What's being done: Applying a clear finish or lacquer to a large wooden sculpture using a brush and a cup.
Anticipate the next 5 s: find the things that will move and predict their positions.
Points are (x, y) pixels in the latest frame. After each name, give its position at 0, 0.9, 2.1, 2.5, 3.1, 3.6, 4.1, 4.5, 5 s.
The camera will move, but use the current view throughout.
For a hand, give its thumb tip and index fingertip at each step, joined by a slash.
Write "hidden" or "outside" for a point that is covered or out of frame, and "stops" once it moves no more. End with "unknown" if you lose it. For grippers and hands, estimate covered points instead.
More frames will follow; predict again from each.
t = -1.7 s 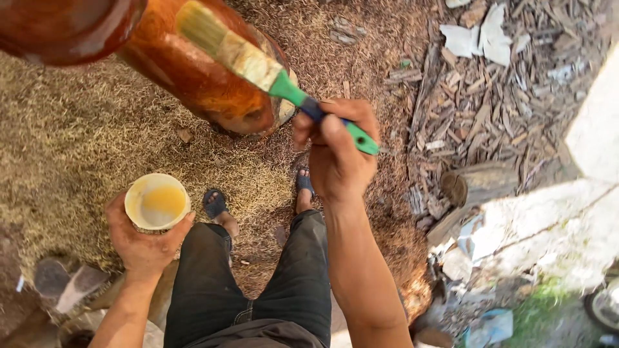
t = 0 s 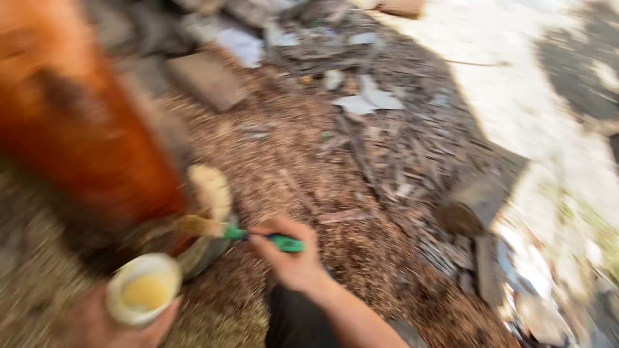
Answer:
green-handled paintbrush: (235, 232) (103, 168) (49, 235) (111, 302) (111, 270) (117, 255) (190, 284) (202, 278) (235, 209)
white plastic cup with yellow label: (144, 289) (83, 274) outside outside outside outside outside (7, 289) (63, 297)
left hand: (174, 304)/(144, 283) (126, 297)/(33, 285) (46, 305)/outside (27, 310)/outside (35, 307)/outside (44, 306)/outside (36, 312)/outside (64, 304)/outside (116, 300)/(44, 285)
right hand: (252, 240)/(250, 238) (162, 158)/(170, 174) (86, 282)/(63, 271) (113, 345)/(122, 324) (128, 308)/(119, 299) (142, 298)/(142, 284) (200, 313)/(204, 304) (217, 300)/(219, 290) (253, 241)/(255, 231)

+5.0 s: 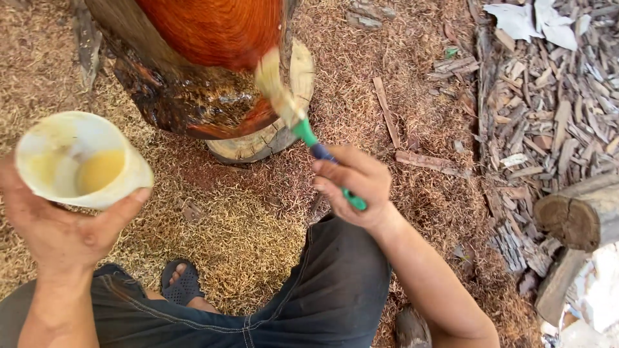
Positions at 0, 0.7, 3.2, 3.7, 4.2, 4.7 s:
green-handled paintbrush: (305, 131) (317, 133) (250, 181) (251, 161) (224, 173) (319, 144)
white plastic cup with yellow label: (81, 162) (147, 198) hidden hidden hidden outside
left hand: (141, 186)/(60, 141) (194, 224)/(119, 181) unknown
right hand: (315, 184)/(320, 170) (345, 156)/(337, 151) (265, 206)/(256, 205) (262, 186)/(256, 183) (245, 188)/(241, 187) (332, 186)/(320, 175)

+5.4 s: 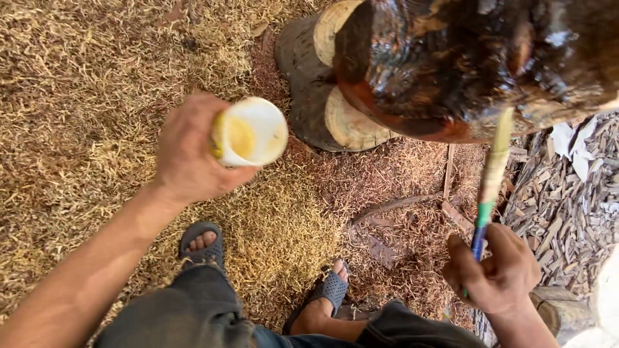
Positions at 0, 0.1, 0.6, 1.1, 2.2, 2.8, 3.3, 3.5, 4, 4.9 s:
green-handled paintbrush: (485, 211) (422, 188) (360, 196) (475, 222) (411, 161) (451, 161) (486, 168) (525, 193) (587, 218) (586, 100)
white plastic cup with yellow label: (250, 133) (265, 143) (348, 188) (330, 155) (291, 148) (283, 156) (286, 160) (283, 160) (283, 162) (278, 163)
left hand: (256, 161)/(225, 105) (267, 167)/(241, 114) (337, 201)/(336, 158) (331, 184)/(317, 133) (302, 173)/(273, 134) (295, 178)/(266, 139) (296, 183)/(270, 142) (294, 183)/(267, 142) (292, 184)/(267, 143) (288, 186)/(261, 142)
right hand: (447, 229)/(456, 227) (413, 230)/(411, 220) (370, 224)/(361, 213) (475, 255)/(467, 247) (407, 197)/(405, 187) (454, 212)/(445, 193) (472, 215)/(470, 210) (492, 237)/(498, 224) (549, 268)/(565, 263) outside

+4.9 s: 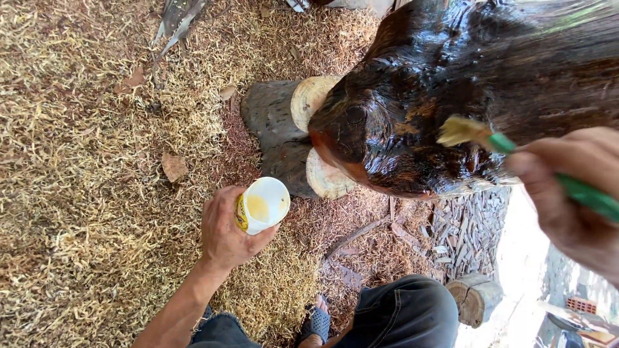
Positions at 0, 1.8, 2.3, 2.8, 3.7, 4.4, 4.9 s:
green-handled paintbrush: (503, 144) outside (404, 185) (342, 161) (363, 177) (355, 129) (375, 71)
white plastic cup with yellow label: (261, 206) (259, 159) (243, 178) (243, 178) (313, 172) (250, 152) (240, 149)
left hand: (274, 225)/(243, 189) (268, 181)/(241, 137) (258, 199)/(222, 162) (261, 196)/(223, 163) (309, 196)/(297, 151) (257, 181)/(224, 133) (251, 175)/(210, 131)
right hand: (529, 166)/(530, 162) outside (393, 216)/(403, 207) (335, 192)/(333, 177) (375, 191)/(373, 192) (368, 123)/(371, 129) (331, 76)/(350, 86)

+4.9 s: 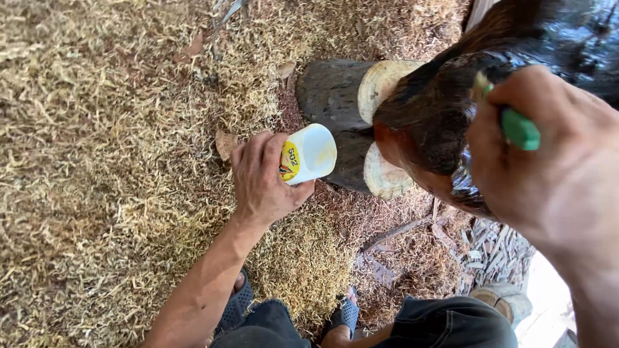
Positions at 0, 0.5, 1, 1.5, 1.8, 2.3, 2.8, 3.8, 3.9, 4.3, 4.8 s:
green-handled paintbrush: (508, 118) (425, 212) (423, 190) (450, 162) (424, 143) (375, 183) (355, 149) (380, 168) (391, 158) (469, 220) (518, 193)
white plastic cup with yellow label: (307, 155) (325, 165) (355, 169) (315, 150) (296, 147) (292, 152) (286, 154) (263, 156) stops
left hand: (311, 180)/(284, 135) (330, 191)/(306, 139) (354, 189)/(347, 141) (314, 175)/(299, 127) (301, 173)/(278, 126) (298, 176)/(271, 131) (294, 177)/(264, 135) (277, 176)/(241, 142) stops
right hand: (453, 114)/(470, 126) (466, 230)/(452, 217) (437, 203)/(438, 201) (448, 145)/(450, 158) (424, 123)/(430, 140) (352, 219)/(357, 201) (330, 174)/(337, 159) (363, 199)/(367, 181) (376, 193)/(379, 174) (452, 250)/(460, 238) (498, 232)/(498, 224)

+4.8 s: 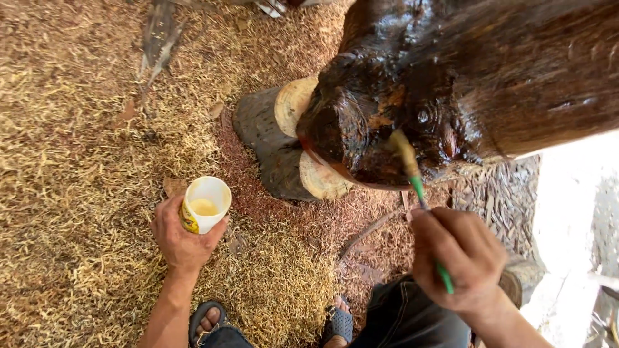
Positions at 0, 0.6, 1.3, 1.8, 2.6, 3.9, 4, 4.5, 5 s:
green-handled paintbrush: (418, 189) (375, 92) (341, 44) (289, 76) (236, 84) (436, 185) (409, 172) (456, 155) (594, 196)
white plastic cup with yellow label: (205, 205) (201, 195) (199, 184) (199, 179) (182, 180) (397, 290) (390, 308) (416, 251) (531, 199)
left hand: (227, 217)/(186, 197) (221, 210)/(179, 185) (216, 200)/(177, 173) (214, 197)/(173, 164) (202, 199)/(154, 170) (406, 281)/(385, 288) (401, 302)/(379, 305) (433, 271)/(406, 249) (521, 228)/(534, 193)
right hand: (412, 228)/(408, 221) (367, 106)/(362, 108) (331, 44)/(344, 50) (266, 76)/(283, 85) (236, 79)/(264, 102) (446, 193)/(443, 190) (416, 176)/(410, 175) (468, 157)/(462, 154) (607, 179)/(595, 186)

